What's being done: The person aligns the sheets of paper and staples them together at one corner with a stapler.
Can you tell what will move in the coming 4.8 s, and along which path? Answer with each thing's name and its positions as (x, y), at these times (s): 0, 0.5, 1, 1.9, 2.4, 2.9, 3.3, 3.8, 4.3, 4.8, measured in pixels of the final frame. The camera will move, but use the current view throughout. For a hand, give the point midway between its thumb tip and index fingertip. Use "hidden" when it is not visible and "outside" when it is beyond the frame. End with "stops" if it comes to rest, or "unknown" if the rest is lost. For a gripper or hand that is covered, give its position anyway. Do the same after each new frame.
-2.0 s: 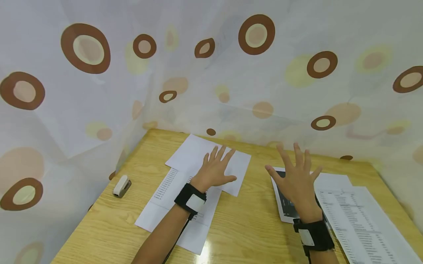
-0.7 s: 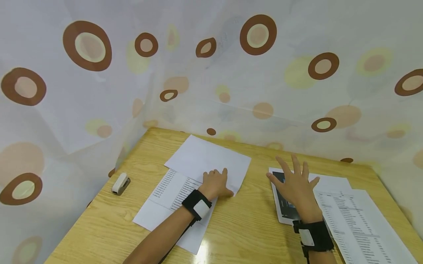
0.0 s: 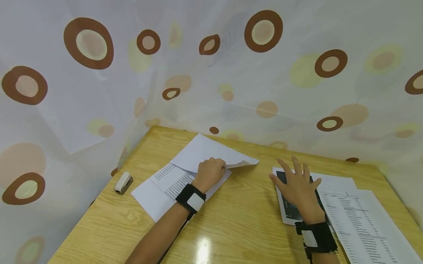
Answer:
sheet with dense printed table: (211, 154) (216, 141) (246, 139) (256, 152) (256, 161) (253, 171) (252, 174) (248, 186) (249, 199) (249, 208)
left hand: (228, 167) (222, 142) (227, 138) (232, 139) (231, 141) (232, 145) (232, 149) (232, 158) (230, 168) (229, 179)
right hand: (277, 165) (281, 164) (285, 157) (280, 160) (286, 162) (285, 166) (282, 169) (277, 178) (277, 189) (276, 198)

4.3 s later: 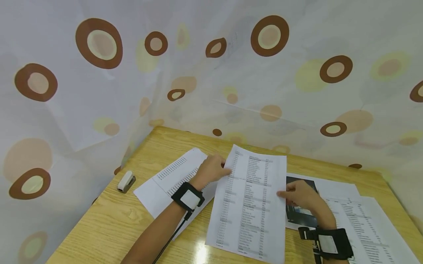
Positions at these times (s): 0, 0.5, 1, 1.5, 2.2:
sheet with dense printed table: (251, 202) (251, 211) stops
left hand: (233, 170) (232, 181) (230, 181) (222, 170) (189, 158)
right hand: (280, 192) (279, 202) (279, 205) (280, 207) (288, 201)

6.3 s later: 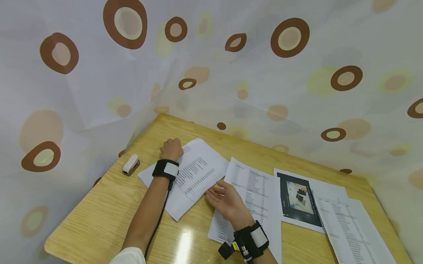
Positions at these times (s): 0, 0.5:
right hand: (221, 182) (208, 178)

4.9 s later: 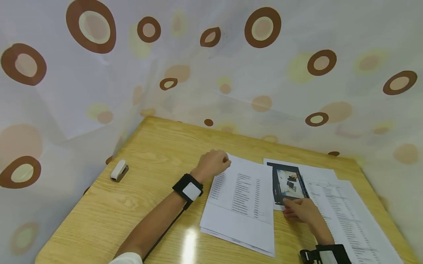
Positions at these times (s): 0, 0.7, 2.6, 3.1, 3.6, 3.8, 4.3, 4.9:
sheet with long printed table: (346, 222) (346, 222) (346, 220) (346, 220) (345, 223) (345, 223) (335, 203) (319, 187)
left hand: (232, 164) (273, 178) (322, 204) (324, 199) (321, 205) (319, 206) (309, 186) (289, 174)
right hand: (287, 201) (333, 204) (374, 224) (378, 223) (370, 221) (369, 218) (366, 199) (358, 187)

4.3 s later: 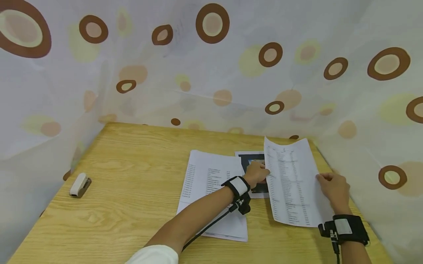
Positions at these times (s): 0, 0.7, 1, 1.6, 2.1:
sheet with long printed table: (295, 183) (281, 171) (273, 168) (260, 167) hidden
left hand: (272, 171) (254, 162) (250, 157) (236, 155) unknown
right hand: (320, 175) (312, 166) (306, 164) (290, 163) unknown

